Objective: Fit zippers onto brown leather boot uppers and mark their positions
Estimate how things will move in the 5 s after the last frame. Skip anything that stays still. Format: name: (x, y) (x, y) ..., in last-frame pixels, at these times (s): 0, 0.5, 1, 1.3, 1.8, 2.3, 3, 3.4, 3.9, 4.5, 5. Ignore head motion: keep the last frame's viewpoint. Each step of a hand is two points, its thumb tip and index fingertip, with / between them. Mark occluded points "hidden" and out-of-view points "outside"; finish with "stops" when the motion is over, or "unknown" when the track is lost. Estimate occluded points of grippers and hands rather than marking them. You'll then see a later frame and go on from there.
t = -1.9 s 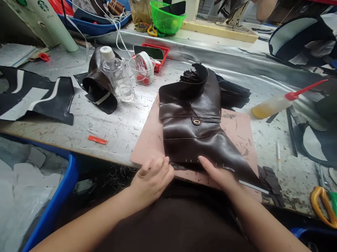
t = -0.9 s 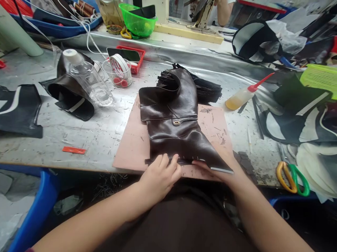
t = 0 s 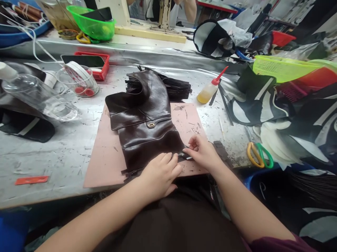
brown leather boot upper: (146, 126) (146, 124) (146, 121) (145, 123) (143, 124) (145, 123) (149, 122) (149, 124) (152, 125) (153, 129) (137, 133)
yellow and green scissors: (255, 149) (255, 149) (246, 165) (240, 176) (204, 185) (209, 184) (251, 145) (252, 151) stops
left hand: (176, 187)/(176, 168) (186, 177)/(186, 156) (186, 177)/(184, 158) (186, 175)/(182, 157) (186, 177)/(182, 159) (186, 178)/(182, 158) (187, 173)/(185, 154) (186, 159)/(185, 155) (191, 159)/(188, 160) (185, 172)/(185, 163) (125, 162)/(125, 151)
right hand: (185, 149)/(190, 146) (191, 151)/(195, 150) unknown

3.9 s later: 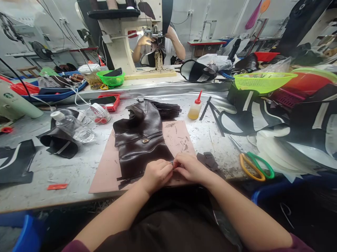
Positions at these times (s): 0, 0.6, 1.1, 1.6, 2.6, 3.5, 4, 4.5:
brown leather boot upper: (141, 141) (140, 144) (128, 147) (118, 182) (151, 192) (143, 188) (145, 182) (151, 184)
left hand: (173, 169)/(173, 170) (166, 179)/(166, 172) (120, 171)/(123, 163) (66, 163)/(71, 161) (121, 165)/(123, 165) (126, 166)/(128, 165) (125, 176)/(119, 177) (127, 184)/(123, 189)
right hand: (177, 168)/(176, 170) (195, 180)/(195, 182) (133, 134)/(135, 139) (137, 146)/(139, 149) (171, 184)/(170, 193) (156, 196)/(146, 200) (135, 206)/(133, 211) (130, 206)/(139, 205)

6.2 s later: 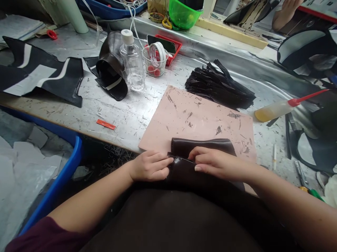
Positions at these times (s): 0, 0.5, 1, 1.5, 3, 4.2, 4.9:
brown leather boot upper: (203, 172) (204, 175) (204, 175) (206, 176) (214, 173) (217, 170) (219, 173)
left hand: (168, 168)/(165, 171) (165, 165)/(165, 166) (165, 166)/(173, 163) (171, 170)/(177, 164) (181, 181)/(185, 161) (194, 174)/(196, 165) (200, 181)/(212, 168)
right hand: (194, 167)/(198, 174) (186, 166)/(191, 169) (185, 164)/(190, 167) (185, 161)/(190, 163) (201, 156)/(209, 160) (222, 165)/(231, 169) (218, 159)/(222, 164)

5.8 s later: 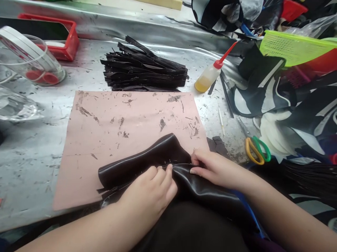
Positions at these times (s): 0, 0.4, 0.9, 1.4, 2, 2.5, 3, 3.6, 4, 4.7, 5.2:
brown leather boot upper: (182, 176) (186, 178) (186, 175) (183, 174) (170, 195) (167, 196) (166, 197) (167, 196) (166, 199) (176, 182) (176, 185)
thin white marking pen: (221, 121) (221, 121) (221, 121) (221, 121) (221, 121) (221, 121) (221, 121) (221, 121) (221, 121) (220, 123) (231, 160)
left hand: (165, 196)/(170, 181) (170, 196)/(181, 175) (173, 196)/(180, 177) (173, 200)/(176, 178) (144, 223)/(142, 196) (144, 219)/(143, 195) (146, 220)/(143, 196) (145, 220)/(143, 197) (144, 220)/(143, 197) (145, 208)/(142, 193) (154, 221)/(146, 192)
right hand: (191, 169)/(198, 169) (192, 165)/(197, 165) (192, 157)/(196, 160) (189, 158)/(202, 152) (147, 179)/(138, 182) (142, 183)/(142, 182) (145, 182)/(143, 183) (146, 180)/(144, 181) (147, 176)/(145, 179) (222, 124)/(225, 125) unknown

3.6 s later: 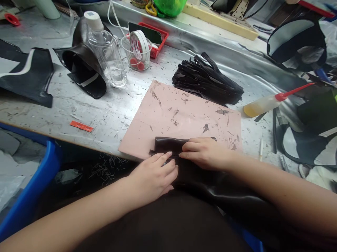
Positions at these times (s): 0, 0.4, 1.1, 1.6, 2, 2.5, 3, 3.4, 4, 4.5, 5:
brown leather boot upper: (199, 176) (200, 176) (207, 171) (206, 174) (203, 171) (205, 169) (204, 166) (204, 166) (198, 168) (200, 168) (200, 170)
thin white marking pen: (261, 150) (261, 150) (258, 147) (267, 180) outside (194, 172) (195, 173) (194, 172) stops
left hand: (173, 186)/(176, 169) (173, 185)/(176, 169) (175, 178)/(177, 166) (179, 191)/(178, 167) (175, 197)/(174, 166) (174, 184)/(177, 160) (173, 179)/(177, 160) (172, 178)/(175, 162) (161, 175)/(160, 166) (166, 172)/(166, 163) (173, 175)/(175, 164)
right hand: (187, 156)/(181, 157) (191, 152)/(188, 155) (263, 148)/(267, 150) unknown

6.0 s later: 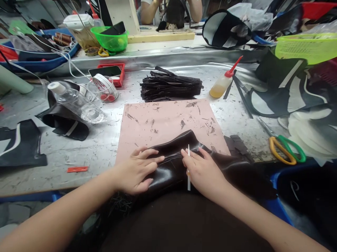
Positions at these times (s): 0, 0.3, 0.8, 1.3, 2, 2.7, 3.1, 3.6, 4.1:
brown leather boot upper: (187, 165) (190, 163) (190, 164) (185, 167) (183, 169) stops
thin white marking pen: (189, 169) (189, 169) (188, 170) (186, 158) (184, 160) (182, 161) (182, 161) (189, 158) (187, 159)
left hand: (155, 177)/(156, 172) (163, 176)/(165, 169) (169, 187)/(168, 174) (171, 187)/(171, 173) (168, 182)/(171, 172) stops
right hand: (190, 164)/(180, 155) (190, 164)/(181, 156) (189, 164)/(180, 155) (174, 157)/(171, 160) (172, 160)/(170, 161) (171, 160)/(169, 162) (171, 160)/(169, 165) (177, 158)/(174, 161) (175, 158)/(173, 160)

